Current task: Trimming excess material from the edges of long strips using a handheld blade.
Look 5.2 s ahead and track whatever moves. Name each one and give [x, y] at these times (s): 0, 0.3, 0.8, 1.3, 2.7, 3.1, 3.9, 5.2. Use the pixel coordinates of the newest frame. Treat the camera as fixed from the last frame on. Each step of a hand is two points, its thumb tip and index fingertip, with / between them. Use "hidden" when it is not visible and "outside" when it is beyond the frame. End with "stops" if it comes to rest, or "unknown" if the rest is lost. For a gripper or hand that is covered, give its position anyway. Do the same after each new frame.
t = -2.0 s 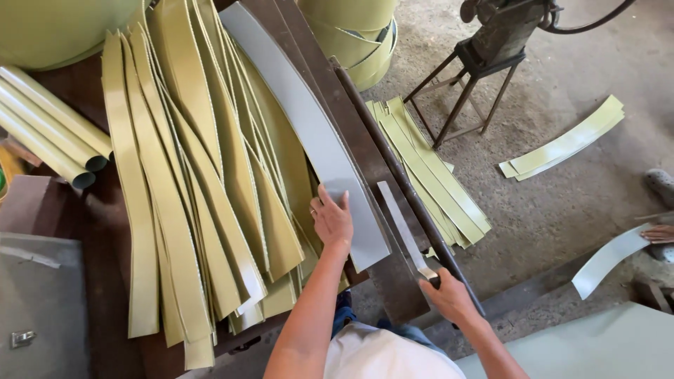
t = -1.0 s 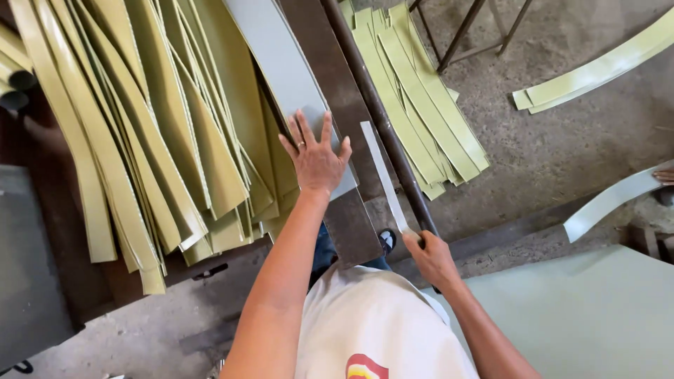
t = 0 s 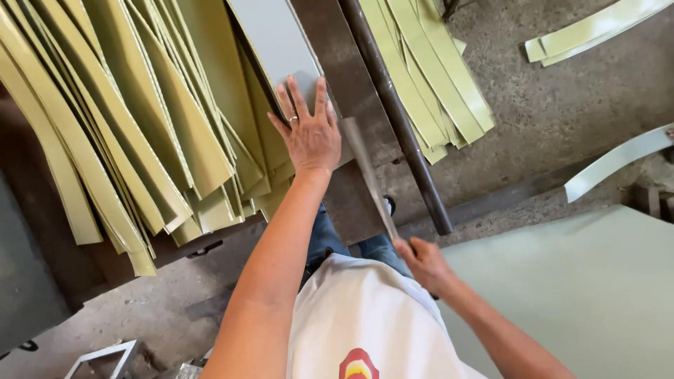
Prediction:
long curved grey sheet-metal strip: [272, 25] [272, 30] [267, 38] [267, 33] [263, 41] [257, 24] [272, 23] [305, 130]
long flat metal blade with black handle: [377, 196] [409, 198] [395, 182] [396, 164] [378, 99] [354, 105] [353, 71] [426, 243]
left hand: [328, 110]/[321, 80] [326, 108]/[319, 79] [322, 110]/[310, 83] [323, 112]/[310, 83] [301, 76]/[288, 55] [296, 66]/[282, 38] [303, 69]/[289, 41] [357, 224]/[328, 136]
right hand: [407, 235]/[410, 251] [428, 221]/[425, 242] [396, 221]/[412, 242] [414, 184]/[411, 207] [392, 149]/[393, 165] [375, 147]/[382, 167] [353, 132]/[376, 149] [390, 291]/[408, 307]

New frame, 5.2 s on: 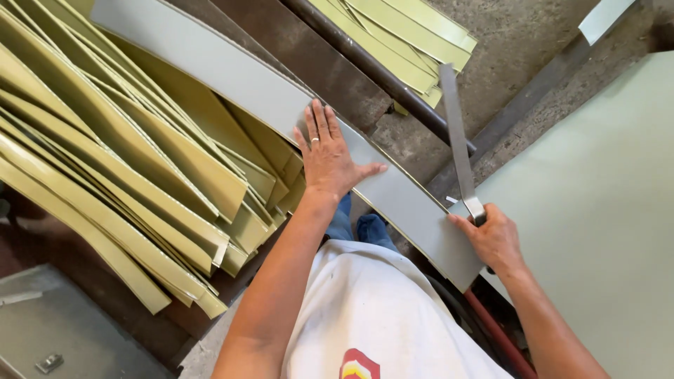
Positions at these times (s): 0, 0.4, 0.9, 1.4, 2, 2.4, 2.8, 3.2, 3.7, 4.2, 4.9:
long curved grey sheet-metal strip: [298, 113] [302, 109] [301, 105] [304, 112] [303, 110] [306, 110] [306, 113] [306, 113] [307, 110] [305, 112] [316, 124]
long flat metal blade with black handle: [461, 158] [465, 147] [475, 185] [443, 167] [462, 101] [395, 161] [417, 157] [405, 185] [428, 166] [460, 129] [396, 164]
left hand: [386, 170]/[320, 105] [384, 174]/[325, 105] [380, 174]/[326, 104] [382, 169]/[315, 104] [380, 171]/[314, 104] [380, 176]/[317, 106] [381, 177]/[317, 107] [381, 175]/[315, 107] [377, 177]/[313, 108] [377, 177]/[314, 109] [363, 161]/[305, 100]
right hand: [450, 218]/[475, 225] [474, 207]/[490, 230] [489, 211]/[477, 224] [462, 183]/[461, 200] [475, 160]/[471, 186] [439, 176]/[445, 190] [459, 178]/[461, 194] [448, 215]/[458, 224] [440, 212]/[449, 234] [472, 181]/[464, 207] [432, 209]/[442, 222]

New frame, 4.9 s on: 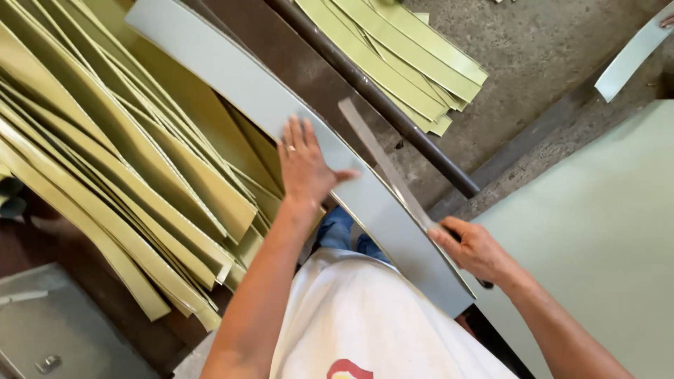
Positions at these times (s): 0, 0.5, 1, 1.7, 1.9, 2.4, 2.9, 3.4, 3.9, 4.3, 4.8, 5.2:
long curved grey sheet-metal strip: [319, 142] [322, 147] [320, 142] [313, 148] [318, 156] [327, 160] [335, 172] [339, 175] [349, 191] [376, 207] [389, 229] [390, 227]
long flat metal blade with black handle: [398, 184] [378, 166] [407, 113] [422, 120] [363, 188] [376, 178] [381, 148] [362, 156] [396, 155] [460, 186] [470, 206] [387, 191]
left hand: [365, 181]/[310, 118] [363, 179]/[297, 116] [363, 177]/[299, 111] [342, 175]/[284, 106] [350, 180]/[290, 113] [361, 200]/[310, 130] [335, 163]/[284, 100] [345, 172]/[287, 105] [346, 171]/[290, 107] [357, 182]/[300, 120] [353, 189]/[303, 123] [357, 189]/[302, 123]
right hand: [431, 232]/[441, 245] [404, 208]/[424, 223] [413, 177]/[430, 211] [427, 181]/[434, 210] [393, 207]/[407, 234] [399, 233]/[411, 252] [400, 205]/[418, 230] [387, 207]/[410, 232] [388, 221]/[424, 225] [439, 249]/[460, 268] [469, 261]/[486, 273] [419, 240]/[440, 263]

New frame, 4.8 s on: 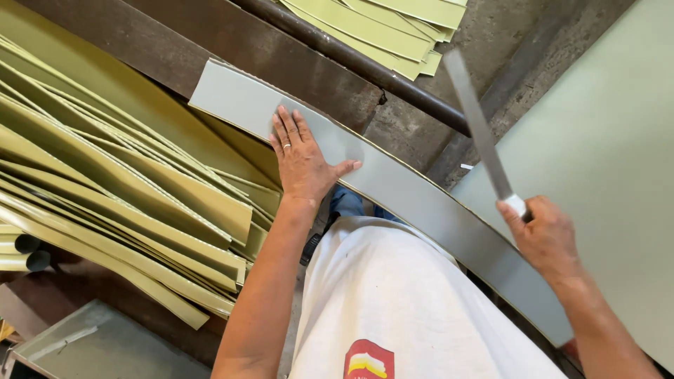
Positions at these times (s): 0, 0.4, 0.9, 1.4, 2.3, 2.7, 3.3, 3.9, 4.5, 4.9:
long curved grey sheet-metal strip: [405, 196] [406, 193] [404, 190] [410, 200] [420, 204] [414, 206] [417, 207] [417, 204] [414, 201] [409, 198]
long flat metal blade with black handle: [487, 149] [394, 157] [443, 77] [375, 139] [426, 114] [395, 141] [408, 44] [364, 134] [375, 44] [359, 72]
left hand: [360, 164]/[291, 111] [363, 163]/[290, 112] [363, 164]/[293, 111] [367, 166]/[297, 114] [340, 150]/[263, 99] [341, 150]/[265, 99] [342, 151]/[267, 101] [343, 151]/[268, 102] [347, 153]/[272, 101] [346, 144]/[273, 79]
right hand: [498, 207]/[520, 215] [439, 199]/[468, 217] [449, 142]/[461, 174] [410, 181]/[441, 191] [444, 140]/[451, 168] [425, 134]/[445, 161] [431, 85]/[458, 116] [405, 154]/[434, 160] [404, 92]/[430, 112] [391, 108]/[417, 127]

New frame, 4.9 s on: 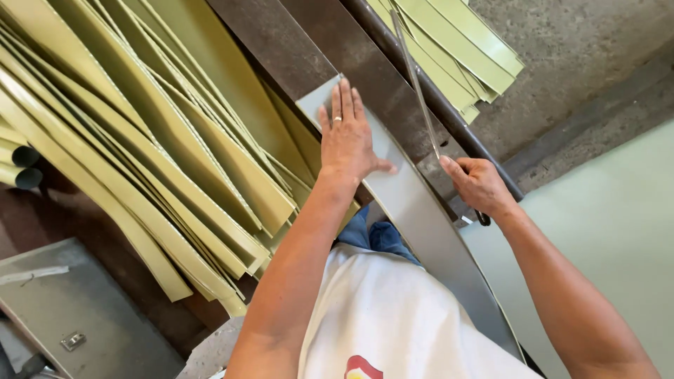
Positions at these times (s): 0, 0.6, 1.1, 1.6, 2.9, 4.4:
long curved grey sheet-metal strip: [437, 249] [437, 246] [437, 249] [439, 254] [272, 58] [253, 56]
long flat metal blade with black handle: [425, 114] [397, 137] [439, 113] [431, 177] [342, 128] [372, 128]
left hand: [392, 176]/[348, 89] [385, 173]/[335, 91] [386, 173]/[337, 92] [384, 171]/[334, 89] [274, 74]/[259, 76] [332, 136]/[328, 149]
right hand: [443, 158]/[459, 184] [432, 173]/[453, 188] [450, 162]/[472, 181] [463, 185]/[459, 203] [377, 190]/[391, 187] [406, 207]/[419, 209]

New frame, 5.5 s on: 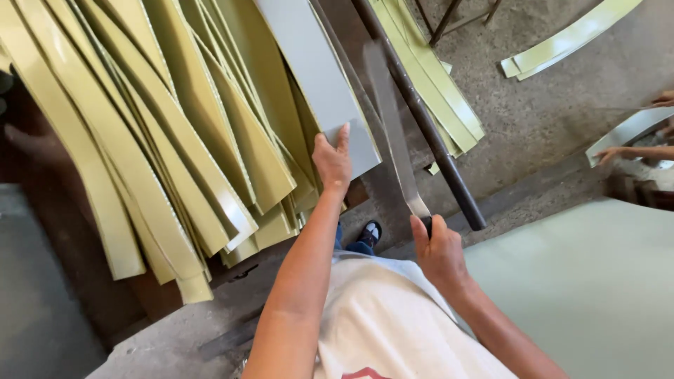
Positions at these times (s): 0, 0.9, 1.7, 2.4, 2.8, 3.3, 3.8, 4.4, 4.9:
long curved grey sheet-metal strip: [302, 44] [313, 76] [308, 79] [321, 92] [320, 94] [331, 125] [338, 135] [334, 125] [344, 138]
long flat metal blade with black handle: [397, 147] [398, 87] [371, 150] [365, 98] [378, 92] [378, 158] [382, 89] [357, 121] [388, 107]
left hand: [346, 127]/[332, 140] [358, 167]/[343, 177] [351, 153]/[332, 153] [359, 176]/[324, 143] [359, 175]/[324, 140] [366, 197]/[324, 157] [341, 143]/[305, 87] [339, 144]/[308, 89] [349, 151]/[315, 92]
right hand: [414, 221]/[431, 236] [401, 179]/[410, 188] [395, 207]/[412, 218] [380, 161]/[401, 170] [392, 162]/[410, 173] [403, 213]/[418, 218] [380, 155]/[397, 164] [380, 170]/[400, 181] [390, 180]/[409, 195]

